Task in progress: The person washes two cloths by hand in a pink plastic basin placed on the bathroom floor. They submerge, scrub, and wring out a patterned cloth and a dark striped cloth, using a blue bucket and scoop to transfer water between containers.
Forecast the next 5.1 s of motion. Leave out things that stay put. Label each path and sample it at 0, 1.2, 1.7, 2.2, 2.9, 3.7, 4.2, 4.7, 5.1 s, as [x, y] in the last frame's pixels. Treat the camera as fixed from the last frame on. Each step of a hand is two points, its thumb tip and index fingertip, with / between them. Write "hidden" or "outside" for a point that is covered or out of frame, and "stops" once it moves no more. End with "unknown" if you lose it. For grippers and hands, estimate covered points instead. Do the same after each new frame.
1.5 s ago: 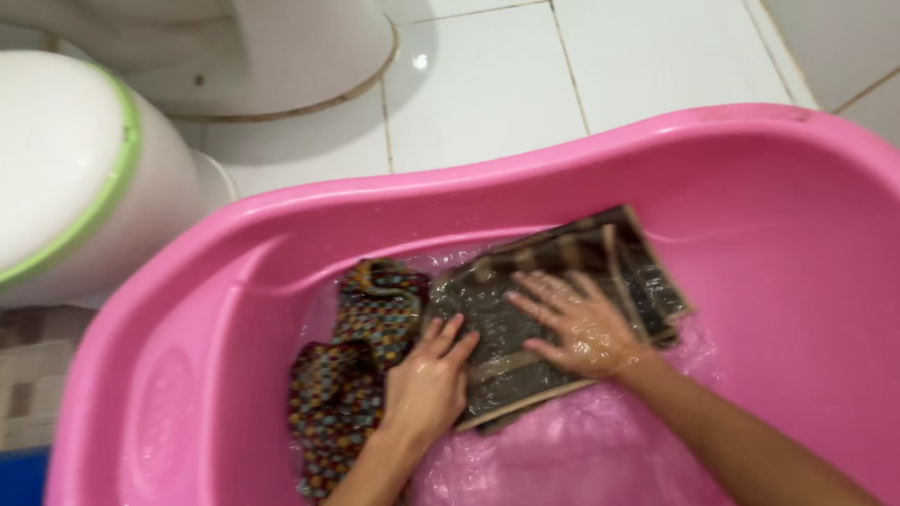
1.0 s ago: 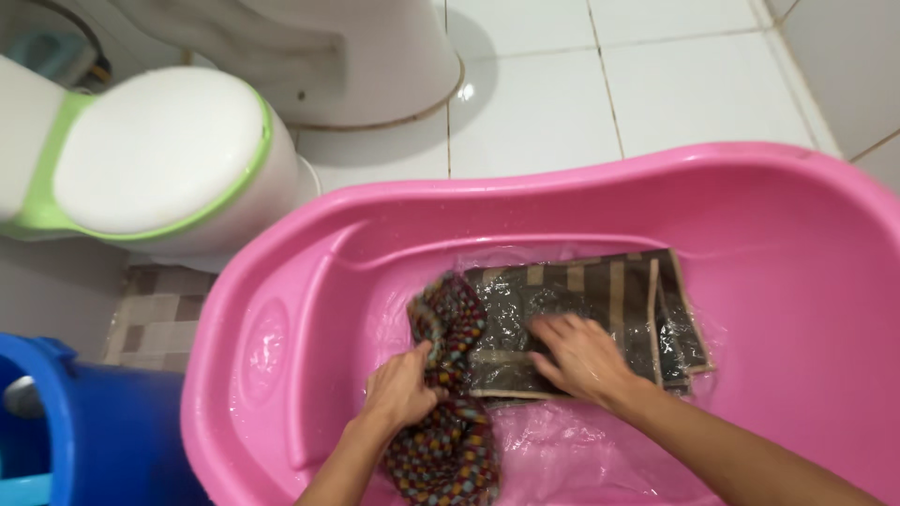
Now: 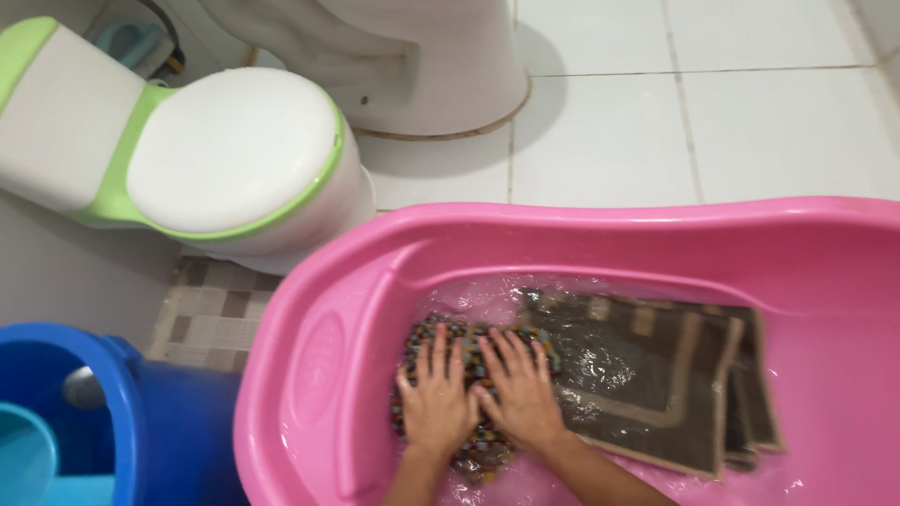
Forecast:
multicolored checkered woven cloth: [474, 394] [459, 383] [474, 399] [506, 318] [558, 198] [589, 204] [564, 208] [769, 364] [663, 390]
left hand: [471, 384]/[452, 336] [452, 324]/[402, 259] [489, 316]/[480, 303] [499, 196]/[495, 204] [381, 162]/[379, 169] [521, 146]/[523, 116] [514, 138]/[486, 108] outside outside
right hand: [472, 389]/[484, 337] [480, 321]/[469, 290] [502, 397]/[507, 362] [481, 354]/[516, 266] [640, 227]/[630, 159] [777, 178]/[685, 167] [843, 223]/[674, 183] [728, 238]/[691, 295] [617, 286]/[627, 315]

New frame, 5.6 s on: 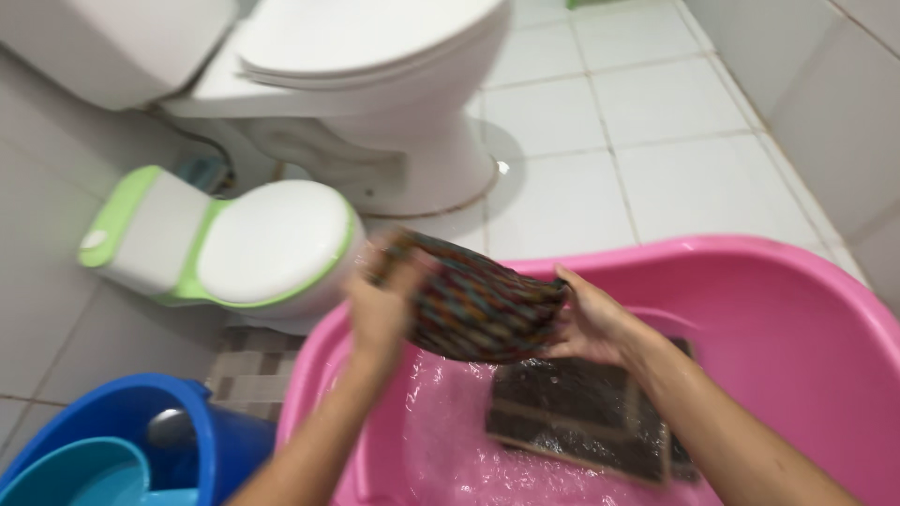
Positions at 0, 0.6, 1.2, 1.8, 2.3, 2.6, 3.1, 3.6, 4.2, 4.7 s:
multicolored checkered woven cloth: [471, 301] [268, 235] stops
dark brown cloth with tan stripes: [584, 410] [573, 391] [518, 377] [584, 389] [580, 390] [578, 385] [559, 357] hidden hidden hidden
left hand: [427, 265]/[417, 247] [391, 305]/[377, 290] [471, 358]/[451, 345] [598, 404]/[581, 373] [504, 367]/[483, 357] [502, 360]/[492, 345] [580, 312]/[570, 293] unknown
right hand: [554, 269]/[529, 300] [612, 349]/[649, 313] [578, 365]/[585, 359] [615, 334]/[633, 315] [567, 380]/[574, 330] [563, 367]/[560, 331] [612, 321]/[620, 309] outside/[711, 202] unknown

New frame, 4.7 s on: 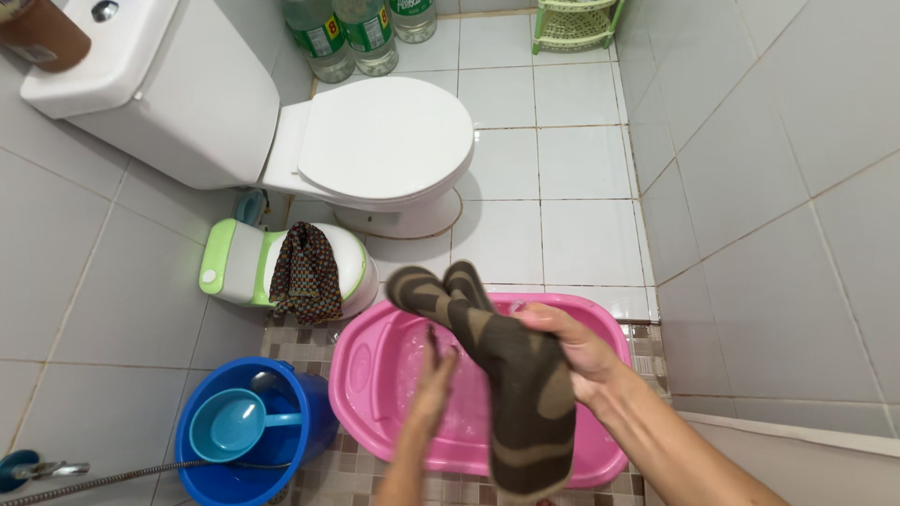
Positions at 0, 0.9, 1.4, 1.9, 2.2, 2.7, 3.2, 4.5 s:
dark brown cloth with tan stripes: [517, 372] [509, 340] [539, 358] [507, 354] [514, 358] [506, 350] [490, 339] [421, 303]
left hand: [452, 340]/[421, 320] [462, 330]/[473, 337] [524, 337]/[504, 302] [507, 321]/[494, 311] [492, 326]/[494, 330] [484, 281]/[471, 273] [451, 277]/[440, 267] [411, 333]/[379, 307]
right hand: [527, 315]/[514, 325] [573, 286]/[533, 293] [582, 271]/[518, 285] [563, 263]/[522, 275] [553, 248]/[500, 271] [520, 257]/[509, 281] [528, 332]/[526, 296] [454, 302]/[437, 303]

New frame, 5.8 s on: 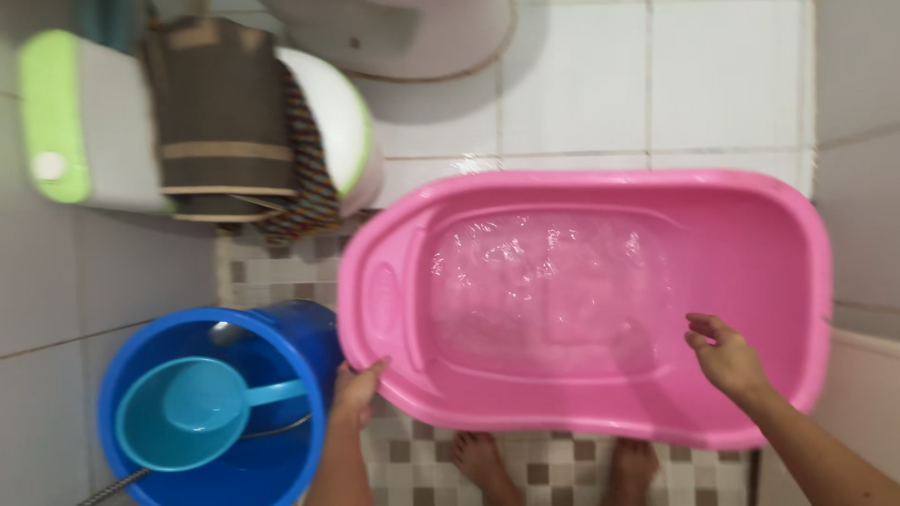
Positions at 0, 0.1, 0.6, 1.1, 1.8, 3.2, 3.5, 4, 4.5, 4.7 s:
pink plastic basin: [584, 306] [572, 298] [550, 288] [547, 287] [695, 394] [563, 288] stops
light blue plastic water scoop: [184, 413] [184, 413] [184, 413] [184, 413] [184, 413] [184, 413] [184, 413] [246, 430] [184, 432] [185, 376]
left hand: [383, 361]/[353, 358] [378, 361]/[364, 357] [379, 367]/[341, 373] [423, 399]/[410, 387] unknown
right hand: [685, 332]/[688, 316] [714, 353]/[718, 335] [727, 347]/[729, 327] [758, 372]/[764, 350] [899, 410]/[882, 373] [540, 363]/[535, 335] [471, 359]/[467, 334] [433, 363]/[431, 341] [377, 384]/[372, 362] [360, 361]/[353, 354]

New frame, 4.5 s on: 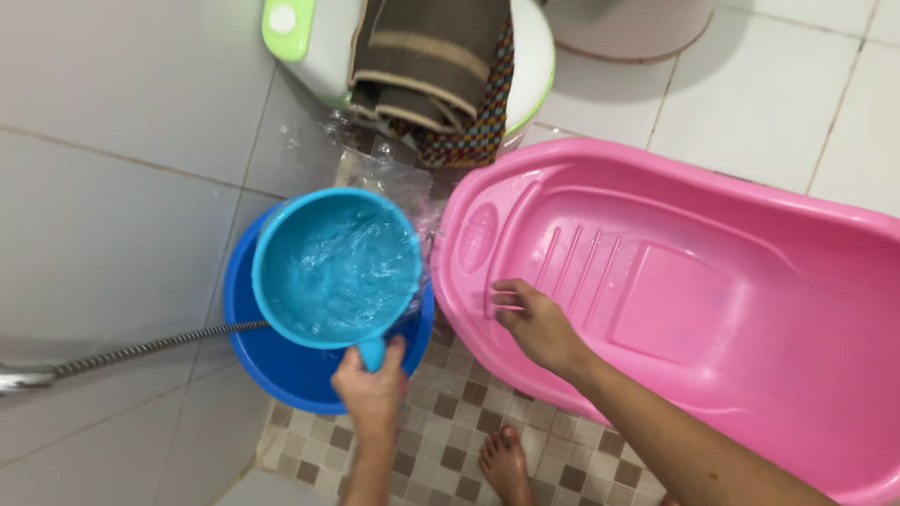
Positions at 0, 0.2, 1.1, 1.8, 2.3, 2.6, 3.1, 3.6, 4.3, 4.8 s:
pink plastic basin: [682, 309] [682, 309] [682, 309] [682, 309] [704, 319] [821, 343] outside outside outside outside
light blue plastic water scoop: [339, 268] [396, 213] outside hidden hidden hidden hidden hidden hidden hidden
left hand: [396, 340]/[391, 349] [445, 289]/[436, 303] [670, 327]/[653, 307] [486, 362]/[456, 331] [595, 376]/[586, 336] [659, 450]/[654, 393] outside unknown
right hand: [501, 311]/[497, 290] [498, 281]/[489, 274] [781, 310]/[759, 307] [898, 482]/outside outside/[894, 495] outside unknown

